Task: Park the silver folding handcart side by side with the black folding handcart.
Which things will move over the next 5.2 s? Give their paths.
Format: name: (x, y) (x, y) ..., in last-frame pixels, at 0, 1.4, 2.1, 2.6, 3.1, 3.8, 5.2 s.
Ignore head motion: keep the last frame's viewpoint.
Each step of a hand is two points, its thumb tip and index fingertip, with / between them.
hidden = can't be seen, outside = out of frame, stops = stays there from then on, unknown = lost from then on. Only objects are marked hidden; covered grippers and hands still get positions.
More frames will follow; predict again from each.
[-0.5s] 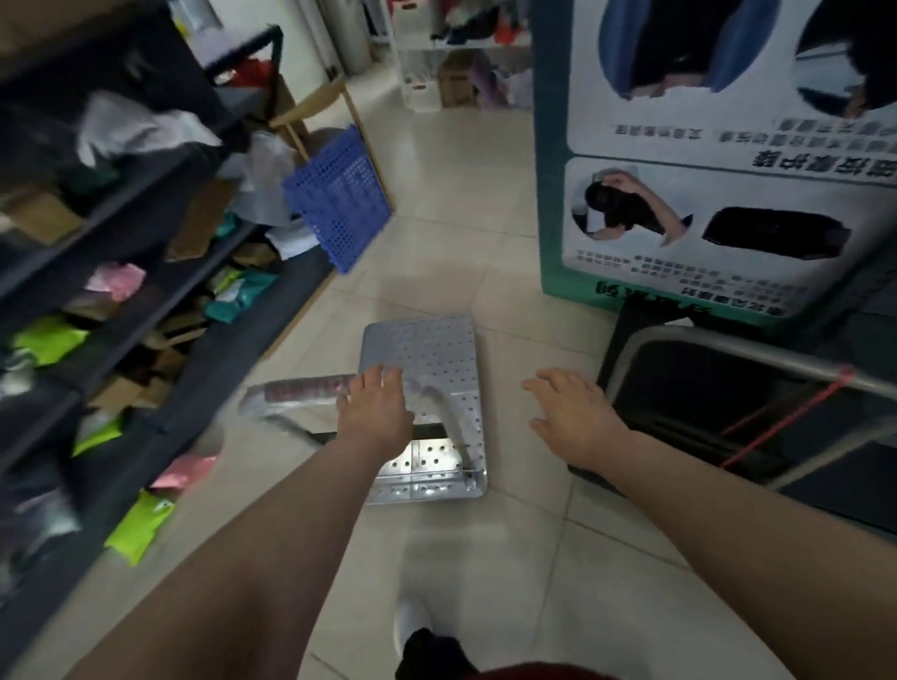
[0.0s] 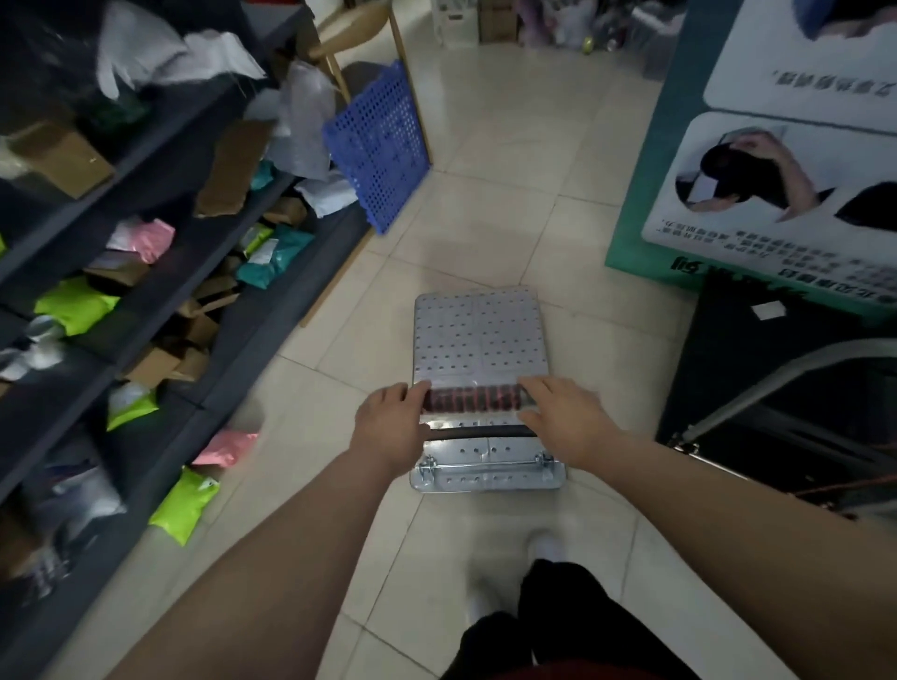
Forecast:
silver folding handcart: (481, 386) (497, 628) (507, 567) (523, 471) (571, 414) (600, 302) (655, 258)
left hand: (423, 425)/(425, 379) (419, 655)/(446, 624) (444, 551)/(470, 541) (454, 431)/(478, 421) (486, 377)/(507, 370) (591, 310)/(590, 301) (627, 256)/(632, 246)
right hand: (521, 406)/(521, 376) outside/(570, 677) (580, 613)/(584, 597) (562, 494)/(568, 485) (593, 428)/(597, 424) (669, 328)/(672, 319) (708, 266)/(708, 267)

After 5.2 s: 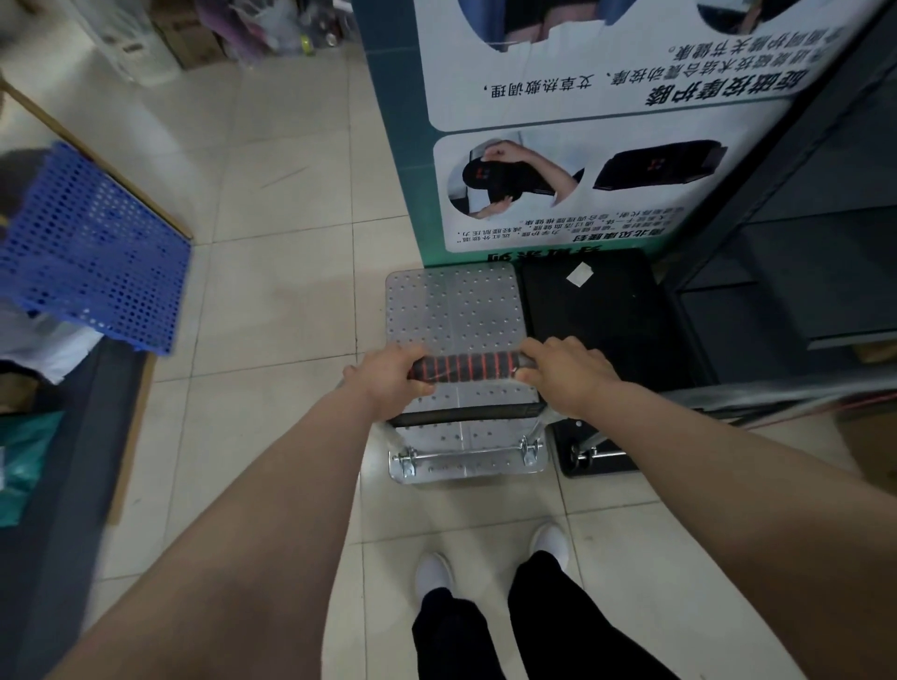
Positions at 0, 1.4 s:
silver folding handcart: (461, 376) (469, 396)
left hand: (431, 384)/(431, 373) (454, 395)/(455, 372)
right hand: (517, 367)/(518, 363) (550, 382)/(555, 339)

